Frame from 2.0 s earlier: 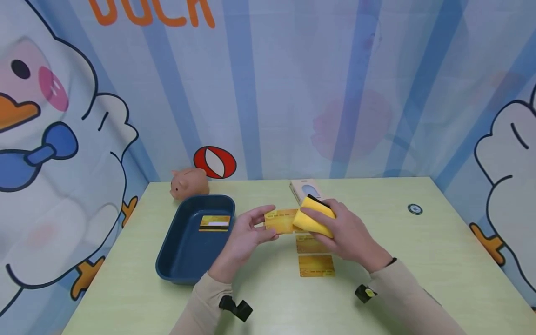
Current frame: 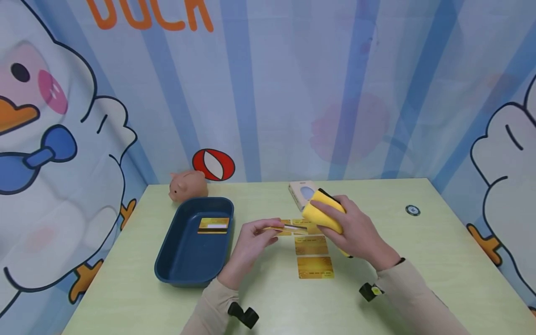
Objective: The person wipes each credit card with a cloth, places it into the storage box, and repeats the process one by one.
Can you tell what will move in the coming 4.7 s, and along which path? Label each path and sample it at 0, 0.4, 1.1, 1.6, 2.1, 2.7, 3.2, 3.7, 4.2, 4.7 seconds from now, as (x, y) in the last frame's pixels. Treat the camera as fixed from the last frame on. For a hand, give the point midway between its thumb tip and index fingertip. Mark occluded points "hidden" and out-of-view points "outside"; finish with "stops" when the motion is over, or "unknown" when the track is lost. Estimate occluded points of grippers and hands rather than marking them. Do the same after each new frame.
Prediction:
yellow cloth with black edge: (322, 211) (322, 212) (317, 213) (295, 219) (286, 224) (282, 226) (284, 223) (295, 221) (300, 220) (301, 219)
gold credit card: (288, 228) (289, 225) (287, 225) (275, 224) hidden hidden hidden (273, 224) stops
left hand: (279, 222) (280, 222) (277, 219) (279, 218) (284, 220) (281, 221) (279, 217) (276, 217) (272, 216) (267, 213)
right hand: (311, 213) (310, 213) (306, 214) (288, 220) (277, 226) (271, 231) (279, 225) (287, 223) (292, 222) (294, 220)

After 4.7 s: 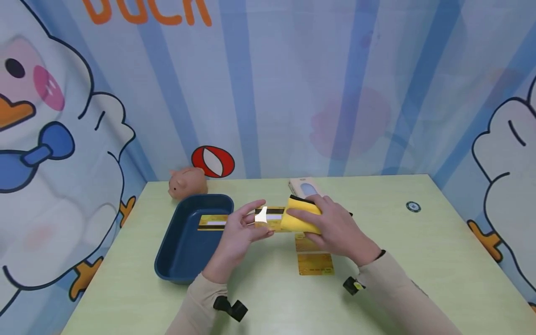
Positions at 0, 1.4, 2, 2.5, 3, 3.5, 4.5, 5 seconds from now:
yellow cloth with black edge: (301, 216) (321, 218) (325, 220) stops
gold credit card: (272, 220) (216, 206) (206, 211) (212, 218) (213, 219) (215, 222) stops
left hand: (267, 210) (211, 199) (203, 204) (208, 210) (209, 210) (208, 209) (216, 196) (250, 194)
right hand: (294, 217) (311, 221) (314, 222) stops

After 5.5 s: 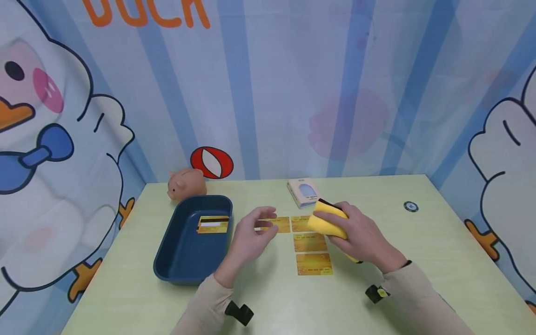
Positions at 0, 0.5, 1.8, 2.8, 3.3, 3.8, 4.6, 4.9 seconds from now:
yellow cloth with black edge: (327, 220) (325, 222) (323, 222) (321, 223) (321, 222) (321, 223) (310, 218) (299, 217)
left hand: (276, 214) (274, 219) (265, 217) (267, 220) (268, 219) (265, 218) (271, 215) (278, 215)
right hand: (316, 221) (314, 222) (313, 222) (311, 224) (310, 224) (311, 223) (300, 218) (291, 217)

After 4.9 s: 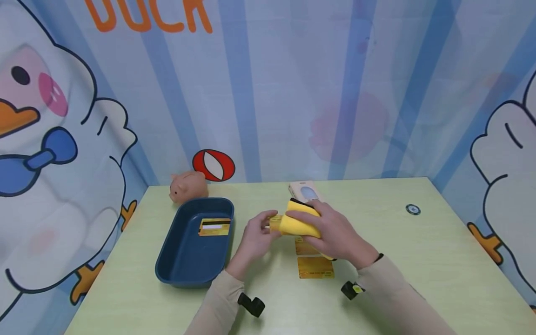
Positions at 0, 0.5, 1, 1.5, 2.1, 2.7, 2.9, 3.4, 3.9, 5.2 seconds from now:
yellow cloth with black edge: (301, 220) (293, 224) (292, 224) (292, 223) (302, 220) (311, 221) (312, 221) (316, 219) (320, 218) (322, 214)
right hand: (293, 220) (287, 224) (285, 226) (286, 224) (294, 222) (302, 221) (303, 221) (306, 219) (309, 219) (312, 215)

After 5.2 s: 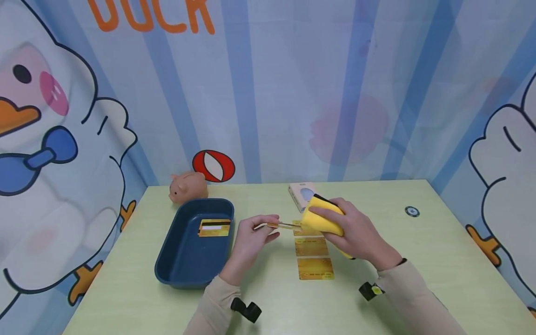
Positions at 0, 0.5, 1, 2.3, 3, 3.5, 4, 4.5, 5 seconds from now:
yellow cloth with black edge: (322, 215) (323, 215) (322, 216) (291, 221) (286, 226) (290, 225) (297, 225) (305, 223) (320, 222)
gold credit card: (286, 225) (286, 223) (286, 222) hidden hidden (270, 226) (270, 225) (254, 219) (210, 218)
left hand: (277, 219) (277, 219) (277, 218) (284, 216) (282, 219) (277, 219) (270, 218) (250, 213) (210, 213)
right hand: (312, 216) (312, 217) (311, 217) (285, 222) (280, 228) (285, 228) (289, 227) (296, 225) (309, 225)

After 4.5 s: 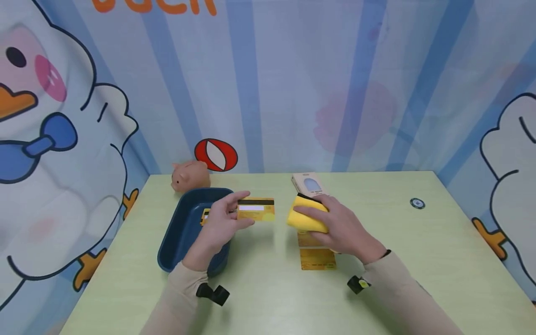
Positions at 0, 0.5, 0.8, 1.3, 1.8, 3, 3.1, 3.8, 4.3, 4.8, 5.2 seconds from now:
yellow cloth with black edge: (308, 214) (323, 213) (324, 213) (327, 213) (330, 213) (326, 197) (326, 197) (324, 199) (326, 198) (326, 197) (312, 206)
gold credit card: (256, 209) (212, 208) (204, 225) (212, 236) stops
gold credit card: (318, 259) (318, 259) (318, 259) (318, 259) (318, 259) (318, 259) (318, 259) (316, 264) (315, 261) (302, 232) (289, 205)
left hand: (253, 203) (212, 203) (205, 218) (211, 224) (211, 222) (304, 244) (306, 248) (306, 254) (304, 253) (292, 219) (290, 200)
right hand: (299, 216) (312, 216) (313, 216) (317, 216) (319, 215) (316, 199) (316, 200) (314, 201) (316, 201) (316, 201) (304, 208)

